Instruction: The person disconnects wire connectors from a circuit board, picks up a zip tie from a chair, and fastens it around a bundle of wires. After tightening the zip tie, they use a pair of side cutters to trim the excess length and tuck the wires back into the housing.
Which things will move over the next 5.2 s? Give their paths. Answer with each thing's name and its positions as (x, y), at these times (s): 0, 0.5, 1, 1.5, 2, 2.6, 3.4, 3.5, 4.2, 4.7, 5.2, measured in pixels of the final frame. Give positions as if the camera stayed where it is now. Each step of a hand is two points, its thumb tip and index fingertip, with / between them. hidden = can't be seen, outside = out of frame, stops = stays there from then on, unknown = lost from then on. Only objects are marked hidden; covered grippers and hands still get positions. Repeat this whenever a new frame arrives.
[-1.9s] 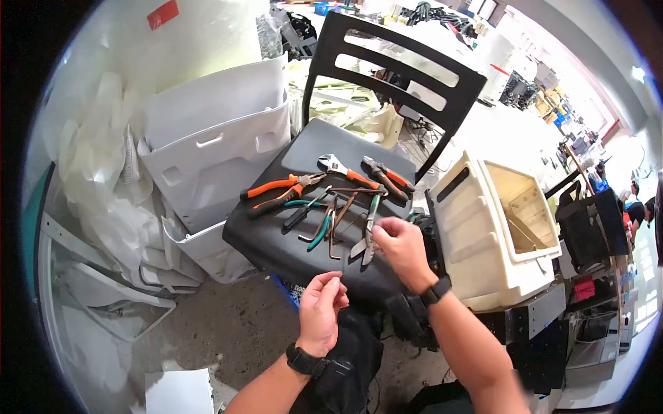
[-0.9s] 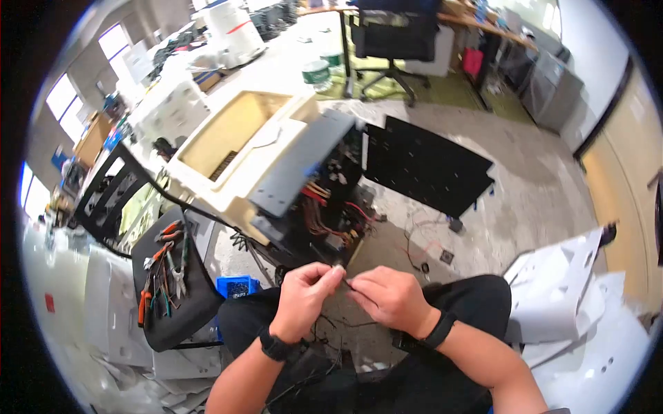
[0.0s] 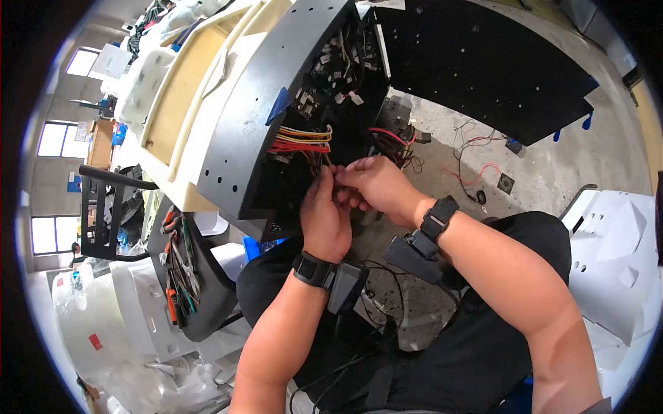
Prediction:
left hand: (324, 168)/(339, 169) (315, 168)/(332, 169) (318, 172)/(332, 171) (313, 168)/(328, 167) (310, 167)/(319, 159) stops
right hand: (339, 175)/(339, 188) (325, 176)/(327, 186) (328, 175)/(329, 183) (329, 168)/(329, 192) (328, 176)/(342, 171) (328, 181)/(331, 171) (331, 157)/(334, 174) (330, 165)/(334, 173) (333, 170)/(338, 180) (331, 179)/(332, 168) (335, 157)/(335, 185)

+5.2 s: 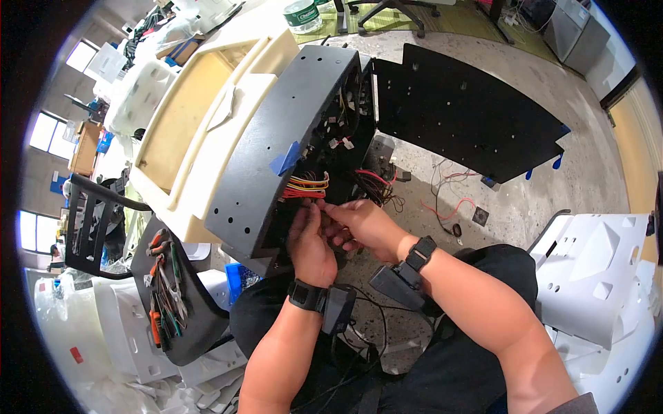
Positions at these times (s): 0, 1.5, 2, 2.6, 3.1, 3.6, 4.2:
thin dark hex key: hidden (326, 214) (325, 216) (323, 212) (334, 234) (348, 261) hidden
left hand: (310, 205)/(318, 201) (312, 207)/(315, 202) (313, 209)/(316, 202) (311, 208)/(316, 206) (341, 228)/(341, 220) (350, 271)/(347, 263) (273, 293)/(273, 286)
right hand: (330, 200)/(328, 225) (335, 211)/(335, 206) (327, 203)/(332, 223) (332, 214)/(336, 209) (324, 214)/(329, 202) (337, 247)/(340, 246) (192, 411)/(179, 412)

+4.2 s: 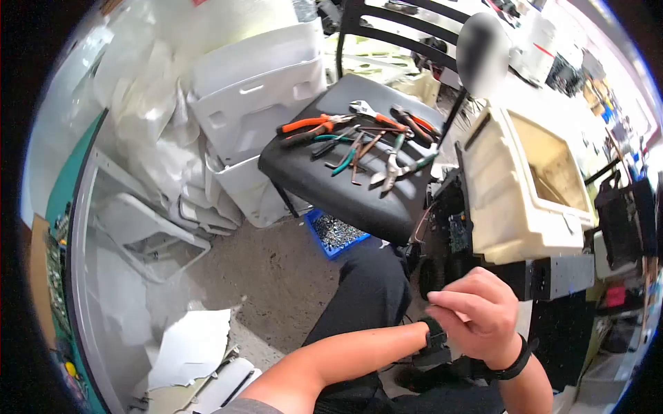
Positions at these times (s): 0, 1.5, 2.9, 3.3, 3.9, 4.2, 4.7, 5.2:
thin dark hex key: hidden (526, 343) hidden hidden hidden (549, 309) (548, 297) hidden
red and yellow wire bundle with white connectors: (550, 294) (550, 294) (550, 294) (550, 294) (549, 317) (551, 322) stops
left hand: (491, 299)/(487, 293) (524, 335)/(521, 336) (526, 295)/(533, 259) (534, 310)/(537, 278) (563, 310)/(563, 317) (563, 310)/(565, 326) (571, 308)/(568, 326) (571, 304)/(569, 323)
right hand: (432, 309)/(436, 298) (527, 355)/(526, 356) (561, 309)/(560, 301) (562, 313)/(556, 307) (548, 320)/(542, 315) (551, 308)/(546, 305) (546, 301)/(540, 299) (546, 299)/(541, 300)

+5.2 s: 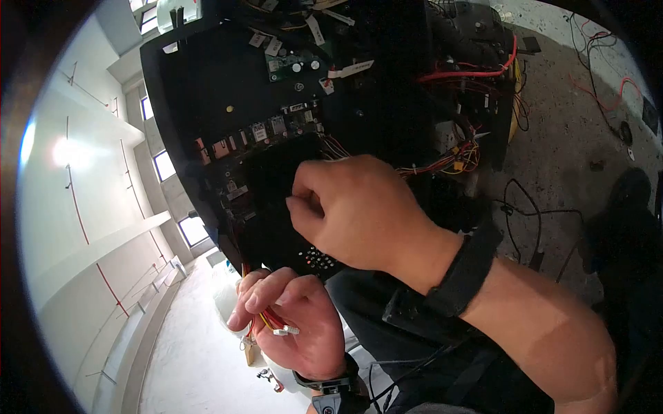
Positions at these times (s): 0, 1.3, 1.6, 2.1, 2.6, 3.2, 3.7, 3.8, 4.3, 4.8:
red and yellow wire bundle with white connectors: (264, 316) (265, 308) (272, 289) (275, 252) (276, 245) (279, 245) (281, 233) (280, 231) (280, 225) (280, 225)
left hand: (225, 298)/(234, 319) (231, 295)/(228, 297) (250, 291)/(242, 274) (295, 271)/(286, 238) (293, 258)/(288, 223) (296, 257)/(288, 226) (302, 242)/(295, 204) (306, 239)/(297, 198) (331, 162)/(350, 141) (331, 130)/(347, 136)
right hand: (301, 200)/(315, 199) (349, 121)/(360, 123) (366, 121)/(377, 123) (365, 122)/(377, 123) (362, 122)/(374, 125) (366, 130)/(382, 134) (363, 121)/(372, 137) (361, 122)/(370, 136) (365, 141)/(359, 126) (366, 123)/(377, 106)

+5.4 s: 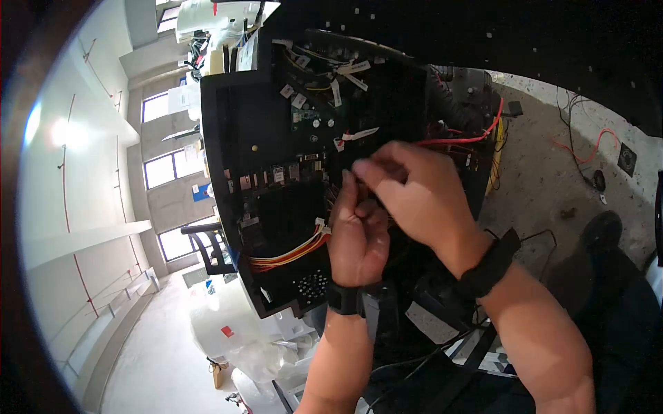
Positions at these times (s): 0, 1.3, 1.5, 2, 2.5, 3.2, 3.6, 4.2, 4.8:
right hand: (365, 168)/(376, 169) (369, 170)/(368, 202) (372, 180)/(376, 189) (375, 164)/(378, 191) (377, 155)/(375, 175) (362, 177)/(373, 195) (365, 181)/(370, 197) (378, 163)/(380, 193) (388, 187)/(393, 186)

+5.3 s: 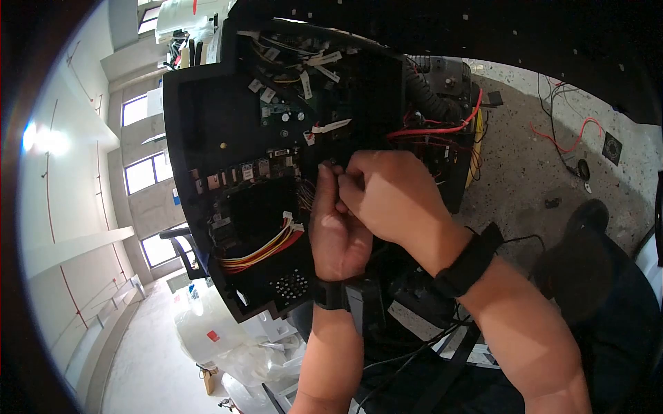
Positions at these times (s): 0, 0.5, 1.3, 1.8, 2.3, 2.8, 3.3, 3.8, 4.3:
thin dark hex key: hidden hidden hidden (309, 179) (290, 347) (260, 362) (253, 350) (265, 355) (287, 381)
left hand: (322, 171)/(336, 169) (321, 177)/(333, 175) (261, 195)/(275, 169) (342, 209)/(355, 176) (264, 342)/(262, 328) (262, 360)/(260, 351) (292, 336)/(296, 333) (312, 322)/(316, 315) (282, 330)/(282, 324)
right hand: (346, 177)/(357, 181) (352, 181)/(358, 174) (287, 192)/(297, 188) (363, 171)/(364, 178) (301, 366)/(317, 366) (254, 366)/(261, 367) (243, 358)/(251, 359) (254, 363)/(260, 364) (285, 396)/(293, 392)

